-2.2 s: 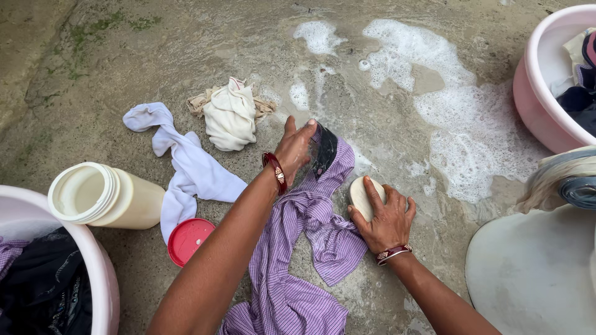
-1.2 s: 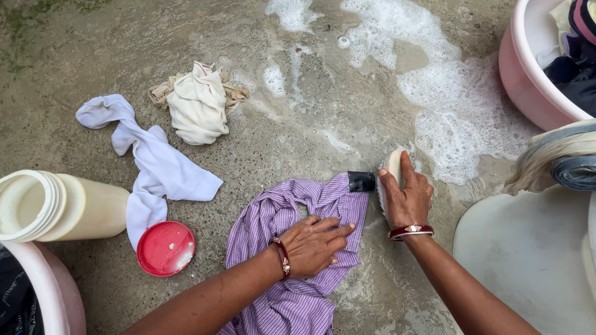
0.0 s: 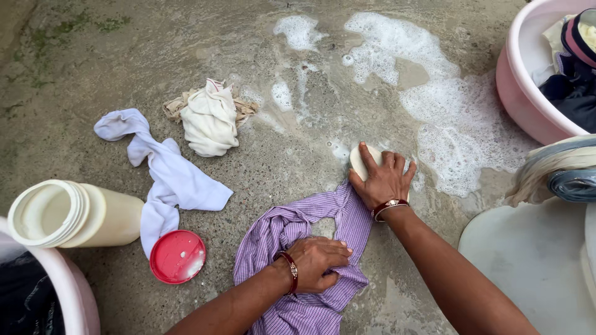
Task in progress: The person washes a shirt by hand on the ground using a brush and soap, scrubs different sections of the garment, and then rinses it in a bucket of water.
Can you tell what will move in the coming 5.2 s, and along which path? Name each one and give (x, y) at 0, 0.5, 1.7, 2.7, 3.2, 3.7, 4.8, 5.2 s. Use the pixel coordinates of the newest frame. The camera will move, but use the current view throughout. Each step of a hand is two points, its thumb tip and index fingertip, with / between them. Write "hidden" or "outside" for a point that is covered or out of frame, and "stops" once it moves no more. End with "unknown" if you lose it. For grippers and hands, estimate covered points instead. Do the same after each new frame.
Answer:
purple striped shirt: (293, 251) (312, 271) (345, 210) (342, 203) (338, 195) (322, 231) (300, 230) (306, 236)
oval wooden scrub brush: (367, 163) (411, 172) (327, 250) (315, 196) (319, 225) (438, 191) (467, 198) (467, 198)
left hand: (337, 277)/(347, 263) (365, 153)/(357, 145) (331, 305)/(346, 278) (330, 278)/(342, 239) (323, 285)/(334, 259) (313, 318)/(315, 279) (299, 239)/(298, 237) (295, 171)/(289, 161)
right hand: (351, 172)/(364, 145) (425, 143)/(433, 133) (307, 244)/(299, 208) (298, 222)/(294, 173) (308, 184)/(314, 145) (382, 172)/(403, 150) (307, 233)/(311, 222) (302, 182)/(310, 171)

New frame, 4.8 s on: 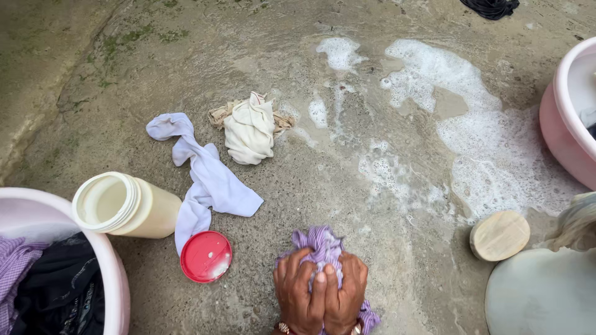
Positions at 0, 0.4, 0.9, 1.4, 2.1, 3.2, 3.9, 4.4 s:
purple striped shirt: (322, 261) (327, 266) (314, 207) (320, 233) (315, 246) hidden (289, 233) (299, 223)
left hand: (322, 270)/(319, 267) (320, 200)/(315, 190) (293, 174)/(299, 183) (306, 238)/(304, 234) (305, 196)/(295, 201) unknown
right hand: (329, 264)/(333, 252) (325, 210)/(334, 200) (317, 180)/(318, 174) (311, 234)/(314, 230) (311, 202)/(316, 204) outside (318, 139)/(330, 132) (302, 172)/(311, 166)

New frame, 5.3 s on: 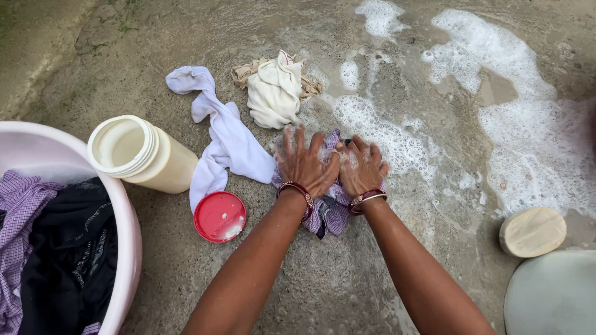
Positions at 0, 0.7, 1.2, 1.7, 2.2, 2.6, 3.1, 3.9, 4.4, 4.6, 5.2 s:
purple striped shirt: (328, 191) (333, 225) (333, 189) (335, 215) (325, 216) (322, 216) (325, 216) (320, 207) (330, 176) (326, 212) (331, 204)
left hand: (337, 153)/(320, 139) (328, 225)/(325, 209) (336, 169)/(310, 147) (330, 180)/(317, 187) (325, 207)/(314, 199) (322, 189)/(307, 179) (322, 193)/(305, 184) (315, 173)/(305, 166) (315, 158)/(313, 158) (304, 171)/(302, 182) (336, 178)/(317, 160)
right hand: (341, 163)/(352, 145) (338, 193)/(341, 174) (339, 154)/(346, 142) (347, 183)/(343, 193) (326, 192)/(342, 181) (324, 180)/(339, 165) (330, 188)/(336, 182) (323, 166)/(334, 157) (352, 165)/(355, 146) (368, 183)/(363, 180) (342, 180)/(352, 169)

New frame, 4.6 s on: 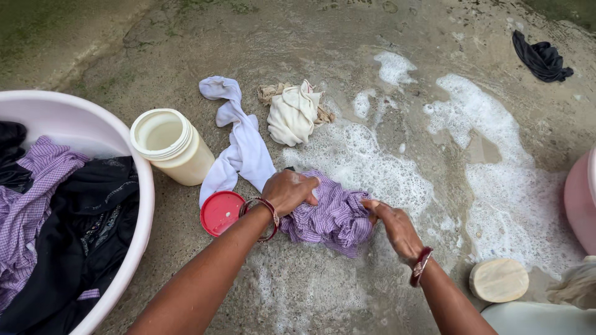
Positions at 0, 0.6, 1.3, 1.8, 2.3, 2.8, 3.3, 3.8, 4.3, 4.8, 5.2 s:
purple striped shirt: (328, 212) (331, 209) (411, 211) outside outside outside (456, 237) (321, 217) (314, 214) (512, 249) hidden
left hand: (316, 172)/(310, 182) (341, 185)/(327, 165) (415, 178)/(401, 157) outside unknown
right hand: (370, 192)/(365, 191) (343, 190)/(354, 182) (468, 159)/(455, 159) unknown

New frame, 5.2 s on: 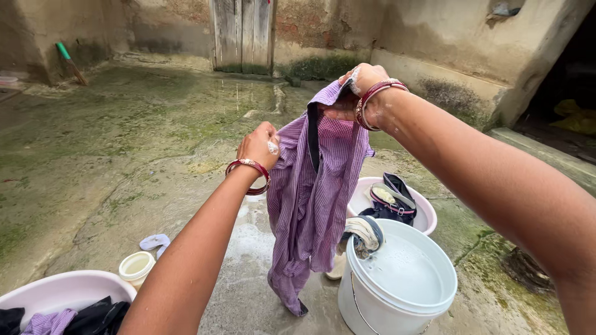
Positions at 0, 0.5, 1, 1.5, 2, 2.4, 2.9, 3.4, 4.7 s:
purple striped shirt: (315, 191) (292, 266) (274, 277) (278, 254) (289, 210) (264, 273) (263, 267) (264, 270) (266, 258)
oval wooden scrub brush: (335, 270) (335, 270) (335, 270) (335, 270) (335, 270) (335, 270) (330, 260) (326, 251) (269, 233)
left hand: (276, 136)/(273, 133) (254, 218)/(251, 205) (267, 232)/(270, 227) (245, 197)/(254, 193) (261, 240)/(261, 220) (243, 309)/(249, 298) (274, 309)/(278, 283) (270, 309)/(284, 293) (273, 321)/(284, 301)
right hand: (350, 77)/(334, 88) (303, 164)/(301, 170) (307, 212)/(306, 216) (312, 187)/(312, 188) (327, 216)/(325, 224) (317, 248)/(325, 241) (339, 258)/(356, 248) (318, 264)/(329, 243) (266, 245)/(269, 226)

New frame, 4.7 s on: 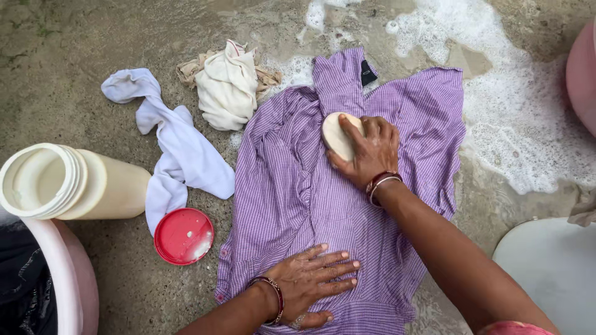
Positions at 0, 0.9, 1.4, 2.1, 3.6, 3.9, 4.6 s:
purple striped shirt: (335, 200) (325, 227) (319, 235) (355, 237) (299, 214) (293, 250) (311, 202)
oval wooden scrub brush: (345, 137) (307, 188) (346, 139) (291, 214) (469, 220) stops
left hand: (331, 316)/(354, 281) (318, 313)/(310, 307) (327, 308)/(318, 287) (339, 322)/(338, 267) (300, 169)/(288, 151) (292, 205)/(293, 187) (308, 138)/(302, 140)
right hand: (332, 157)/(345, 120) (298, 210)/(300, 170) (334, 151)/(350, 116) (284, 244)/(275, 201) (310, 165)/(322, 148) (305, 215)/(318, 199) (340, 136)/(337, 155)

